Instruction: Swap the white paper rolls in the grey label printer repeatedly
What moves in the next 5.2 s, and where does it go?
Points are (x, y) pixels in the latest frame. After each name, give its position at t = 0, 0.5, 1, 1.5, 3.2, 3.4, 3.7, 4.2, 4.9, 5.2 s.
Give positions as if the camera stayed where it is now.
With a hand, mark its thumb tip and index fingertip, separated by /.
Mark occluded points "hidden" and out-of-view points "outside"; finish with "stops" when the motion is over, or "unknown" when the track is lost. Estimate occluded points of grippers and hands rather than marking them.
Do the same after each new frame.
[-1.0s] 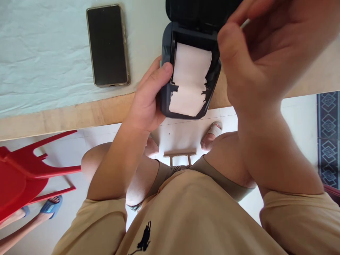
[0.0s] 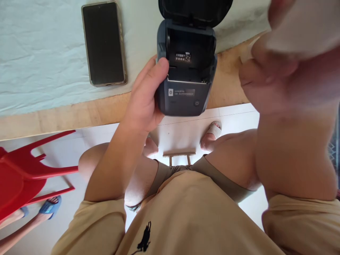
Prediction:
thin white paper roll with wide black core: hidden (246, 41) (228, 68) stops
thick white paper roll with narrow core: (275, 39) (275, 39) (275, 39) (271, 45) hidden (196, 34) (195, 45) (184, 67) (189, 70) (189, 72)
left hand: (164, 59)/(179, 58) (159, 56)/(173, 64) (163, 55)/(183, 63) (163, 56)/(179, 63) (170, 64)/(181, 55) (169, 65)/(178, 57) (171, 65)/(178, 58) (168, 61)/(174, 62) (184, 85)/(175, 53) (187, 93)/(171, 37)

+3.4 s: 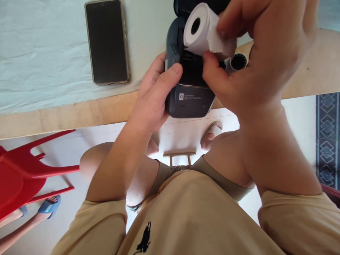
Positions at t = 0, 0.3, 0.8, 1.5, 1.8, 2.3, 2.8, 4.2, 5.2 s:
grey label printer: (191, 68) (192, 68) (192, 65) (194, 65) (195, 68) (198, 66) (198, 69) (191, 61) (187, 60)
thick white paper roll with narrow core: (208, 32) (206, 44) (192, 66) (197, 69) (198, 71) hidden hidden (191, 62) hidden
left hand: (176, 64)/(185, 55) (178, 64)/(185, 57) (176, 60)/(181, 61) (191, 84)/(183, 52) (194, 92)/(179, 35) (193, 97)/(175, 28) (184, 75)/(187, 59) (165, 51)/(189, 48) (161, 54)/(180, 55)
right hand: (228, 53)/(221, 31) (218, 67)/(211, 52) (195, 97)/(191, 89) unknown

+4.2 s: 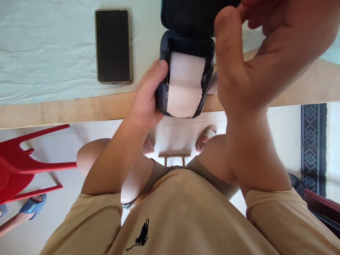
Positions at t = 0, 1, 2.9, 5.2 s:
thin white paper roll with wide black core: (214, 84) (214, 84) (237, 47) hidden
thick white paper roll with narrow core: (187, 71) hidden hidden (251, 54)
left hand: (166, 60)/(186, 59) (163, 62)/(178, 63) (169, 63)/(186, 62) (186, 90)/(176, 55)

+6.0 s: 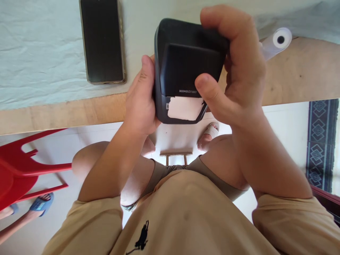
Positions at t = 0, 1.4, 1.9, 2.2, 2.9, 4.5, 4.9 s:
thin white paper roll with wide black core: hidden (191, 76) (199, 69) (280, 31) (236, 62) (229, 65) (229, 65)
thick white paper roll with narrow core: (276, 43) (276, 43) (276, 43) (276, 43) (276, 43) (197, 57) (201, 53)
left hand: (144, 53)/(177, 57) (170, 68)/(188, 62) (170, 69)/(188, 65) (155, 58)/(184, 54) (155, 56)/(186, 51) (163, 57)/(185, 55) (169, 66)/(179, 62)
right hand: (204, 80)/(205, 22) (211, 65)/(204, 58) (208, 81)/(204, 47) unknown

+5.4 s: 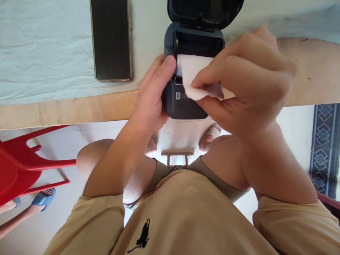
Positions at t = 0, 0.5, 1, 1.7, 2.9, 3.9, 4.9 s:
thick white paper roll with narrow core: (195, 70) (194, 72) (199, 78) hidden hidden (206, 69) (256, 57)
left hand: (170, 55)/(185, 60) (186, 77)/(178, 50) (193, 97)/(188, 39) (174, 59)/(188, 48) (157, 51)/(186, 51) (178, 66)/(196, 53) (177, 63)/(190, 55)
right hand: (204, 93)/(198, 83) (201, 93)/(208, 52) unknown

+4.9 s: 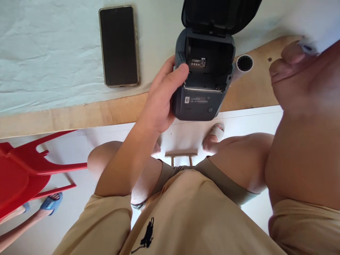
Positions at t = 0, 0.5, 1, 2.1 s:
thick white paper roll with narrow core: (260, 58) (282, 52) (287, 47) hidden

